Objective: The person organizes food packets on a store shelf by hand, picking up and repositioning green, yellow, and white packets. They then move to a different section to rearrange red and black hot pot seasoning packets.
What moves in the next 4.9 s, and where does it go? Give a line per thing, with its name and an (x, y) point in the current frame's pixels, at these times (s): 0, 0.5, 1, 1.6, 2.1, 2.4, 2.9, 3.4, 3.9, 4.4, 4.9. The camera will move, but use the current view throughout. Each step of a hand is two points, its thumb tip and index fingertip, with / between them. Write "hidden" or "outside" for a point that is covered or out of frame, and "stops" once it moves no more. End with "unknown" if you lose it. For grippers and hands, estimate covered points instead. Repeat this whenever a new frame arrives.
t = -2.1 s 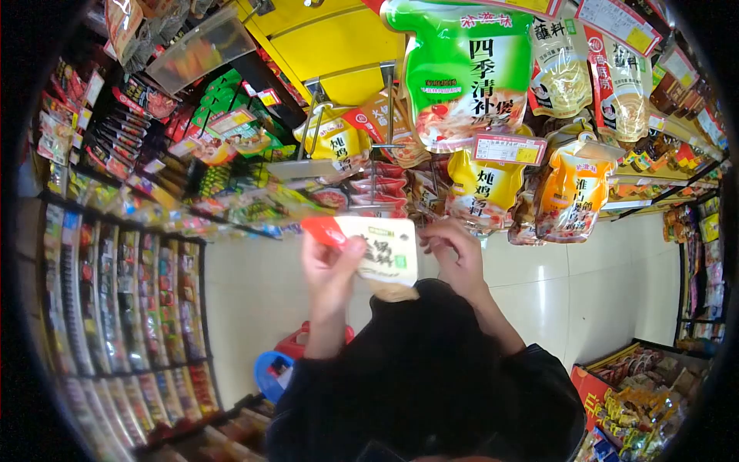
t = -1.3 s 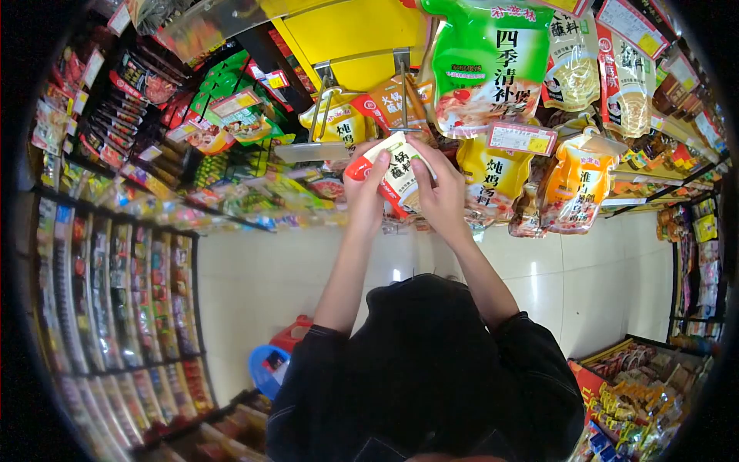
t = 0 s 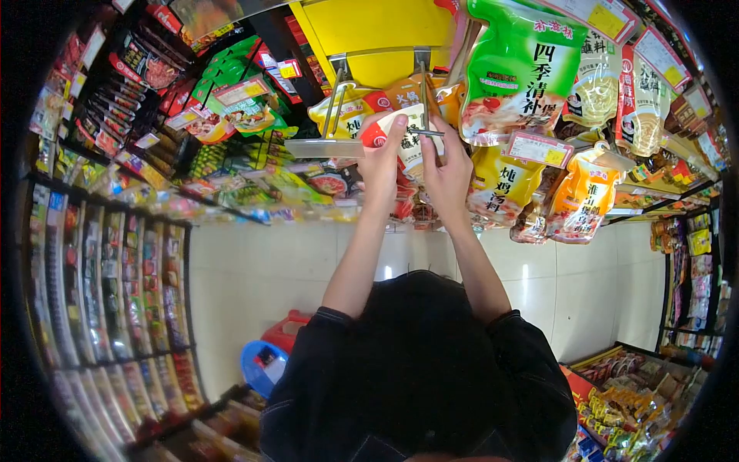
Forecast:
white and red dipping sauce packet: (404, 136) (399, 110) (406, 114) stops
yellow chicken soup seasoning packet: (344, 118) (344, 118) (337, 125) (334, 206) (420, 206) (419, 188) (420, 179) (413, 161) (420, 147) stops
left hand: (402, 119)/(392, 115) (334, 155)/(309, 142) (315, 134)/(309, 136) (300, 182)/(301, 185) (388, 190)/(384, 175) (419, 147)/(412, 142) (419, 136)/(412, 130) (415, 112)/(406, 110) (415, 102)/(403, 98) (407, 186)/(395, 171) (391, 241)/(394, 236)
right hand: (427, 137)/(434, 116) (424, 115)/(433, 90) (410, 160)/(419, 124) (390, 193)/(392, 157) (446, 181)/(444, 162) (446, 155)/(445, 137) (445, 147)/(448, 133) (429, 157)/(432, 131) (417, 214)/(409, 190) (412, 251)/(412, 232) (379, 297)/(369, 293)

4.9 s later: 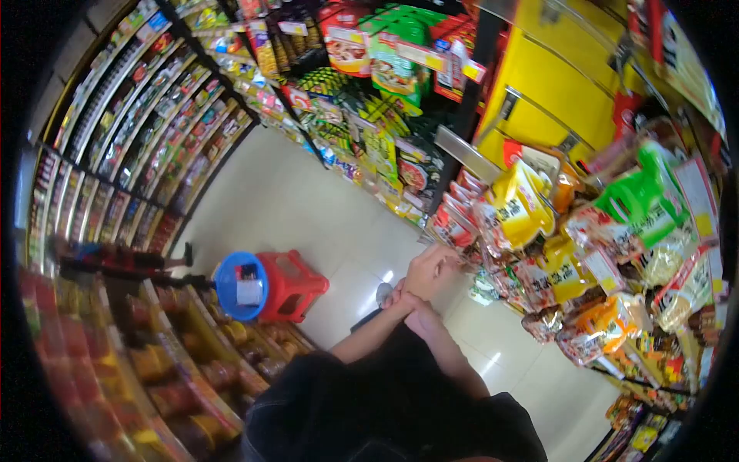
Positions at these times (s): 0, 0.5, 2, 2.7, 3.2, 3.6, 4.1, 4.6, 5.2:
left hand: (448, 259)/(454, 257) (352, 210)/(353, 206) (299, 99)/(300, 100) (261, 109)/(262, 112) (269, 125)/(268, 126) (272, 125)/(279, 123) (264, 119)/(265, 122) (267, 116)/(272, 122) (274, 98)/(273, 102)
right hand: (407, 296)/(399, 287) (335, 249)/(328, 250) (264, 111)/(267, 107) (242, 126)/(249, 124) (246, 128)/(246, 124) (246, 127)/(247, 121) (243, 117)/(250, 116) (241, 110)/(249, 112) (248, 119)/(254, 123)

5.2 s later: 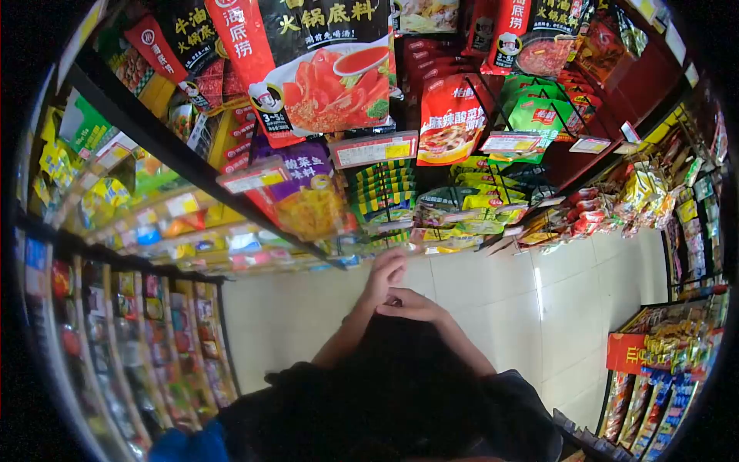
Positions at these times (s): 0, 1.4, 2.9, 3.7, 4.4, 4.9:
red and black tomato hot pot packet: (314, 60) (319, 53) (390, 208) (382, 182) (394, 180) (385, 126)
left hand: (401, 257)/(403, 263) (325, 322)/(323, 322) (369, 178)/(363, 167) (351, 145)/(345, 127) (380, 166)/(370, 149) (391, 177)/(397, 147)
right hand: (381, 311)/(381, 307) (363, 21)/(383, 23) (424, 217)/(426, 208) (424, 184)/(422, 171) (418, 166)/(421, 154) (410, 150)/(415, 142)

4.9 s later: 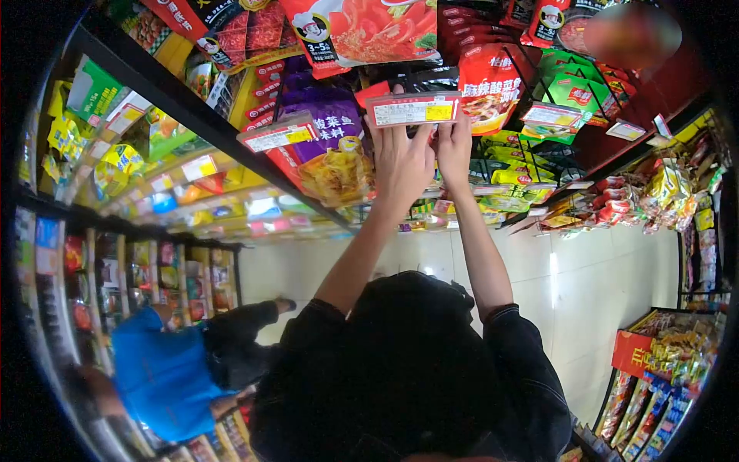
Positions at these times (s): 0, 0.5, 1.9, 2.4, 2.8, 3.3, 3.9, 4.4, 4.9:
red and black tomato hot pot packet: (418, 90) (419, 77) (398, 74) stops
red and black tomato hot pot packet: (367, 25) (367, 25) (367, 25) (367, 25) (367, 25) (367, 25) outside outside (417, 208)
left hand: (425, 142)/(433, 111) (425, 98)/(419, 68) (444, 203)/(447, 202) (312, 193)/(296, 183) (339, 214)/(327, 207) (353, 282)/(354, 283) (349, 308)/(348, 308) (352, 293)/(352, 292) (365, 252)/(367, 248)
right hand: (445, 116)/(449, 109) (424, 107)/(427, 94) (446, 216)/(443, 213) (427, 229)/(423, 229) (434, 235)/(428, 233) (516, 95)/(511, 69) (394, 8)/outside outside (507, 203)/(500, 189)

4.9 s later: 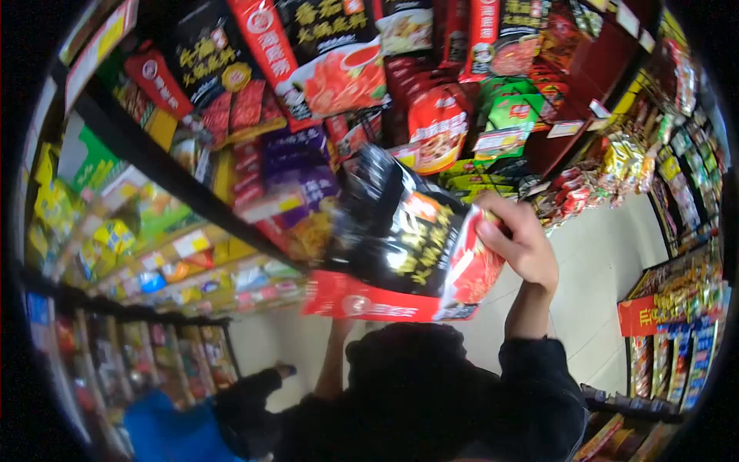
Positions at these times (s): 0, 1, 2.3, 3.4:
red and black tomato hot pot packet: (404, 245) (415, 181) (384, 137) (383, 122)
left hand: (357, 302)/(358, 297) (412, 198)/(400, 166) (391, 183)/(382, 147) (416, 266)/(419, 247)
right hand: (475, 222)/(467, 212) (434, 199)/(427, 193) (398, 166)/(402, 149) (555, 118)/(559, 101)

